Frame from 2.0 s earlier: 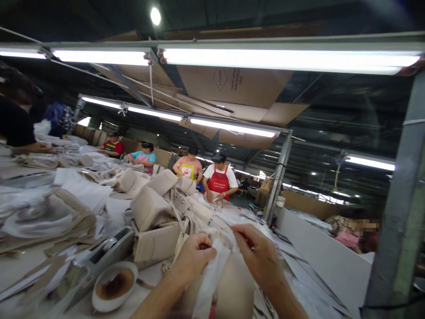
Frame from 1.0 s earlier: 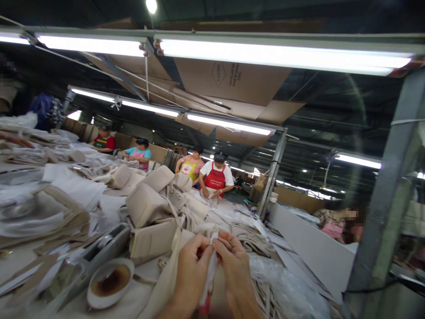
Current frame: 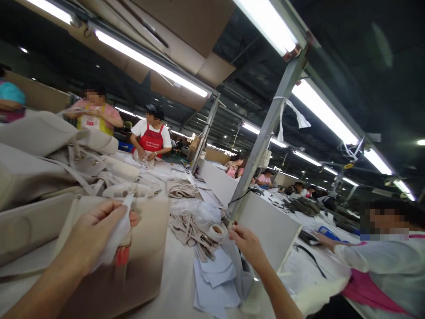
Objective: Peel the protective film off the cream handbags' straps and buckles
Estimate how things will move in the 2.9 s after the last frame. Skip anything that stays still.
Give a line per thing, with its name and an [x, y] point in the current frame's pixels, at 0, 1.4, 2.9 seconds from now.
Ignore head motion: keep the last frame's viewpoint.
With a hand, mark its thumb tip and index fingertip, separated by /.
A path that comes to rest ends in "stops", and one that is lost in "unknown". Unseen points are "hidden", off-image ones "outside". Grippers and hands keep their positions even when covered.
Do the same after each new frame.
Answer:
cream handbag: [120, 253] [118, 238] [85, 246]
white protective film: [117, 232] [126, 211] [121, 222]
left hand: [135, 208]/[130, 210] [127, 209]/[132, 218] [120, 207]/[113, 217]

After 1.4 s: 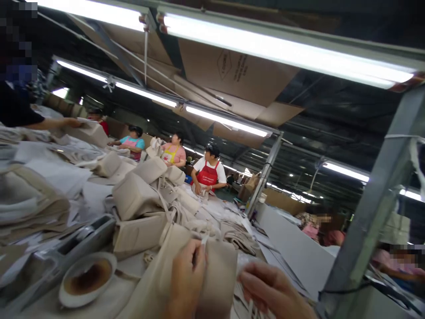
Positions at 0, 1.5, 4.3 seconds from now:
cream handbag: [196, 276] [176, 271] [200, 174]
white protective film: [203, 248] [201, 260] hidden
left hand: [204, 247]/[207, 259] [203, 244]/[193, 251] [197, 181]/[201, 181]

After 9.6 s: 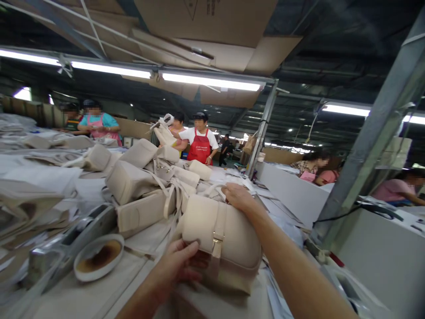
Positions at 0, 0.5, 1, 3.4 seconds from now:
cream handbag: [219, 241] [219, 243] [215, 251] [218, 253]
left hand: [203, 243]/[203, 253] [204, 237]/[208, 253] [194, 250]/[189, 286] [161, 300]/[175, 306]
right hand: [224, 188]/[224, 193] [241, 259]/[240, 269] unknown

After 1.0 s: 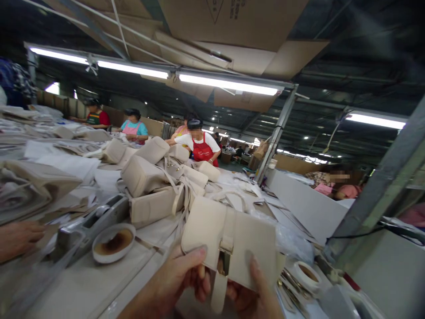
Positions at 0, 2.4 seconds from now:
left hand: [207, 249]/[199, 282] [174, 291]/[187, 299]

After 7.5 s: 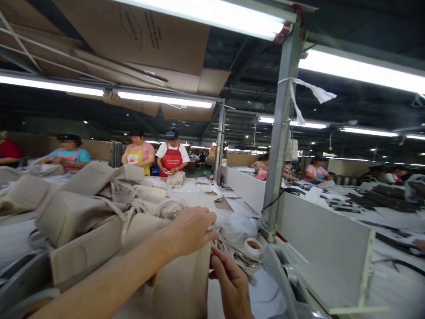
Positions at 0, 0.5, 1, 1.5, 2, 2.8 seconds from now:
cream handbag: [169, 270] [161, 276] [158, 276] [159, 274] [159, 271] [164, 269]
left hand: [215, 235]/[210, 234] [213, 268]/[209, 270] [213, 270]/[208, 276] [210, 264]/[207, 270] [213, 258]/[209, 266] [163, 215]/[168, 212]
right hand: [213, 259]/[210, 249] [218, 267]/[219, 264] [221, 267]/[221, 270] [224, 272]/[224, 284] unknown

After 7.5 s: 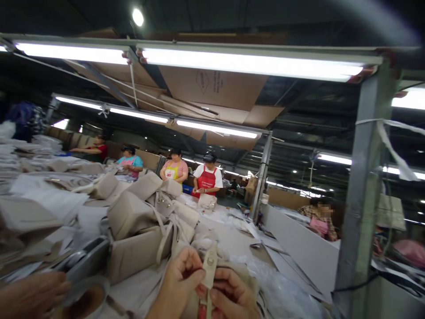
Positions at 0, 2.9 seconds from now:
cream handbag: [209, 288] [202, 299]
left hand: [206, 273]/[198, 271] [208, 285]/[203, 285]

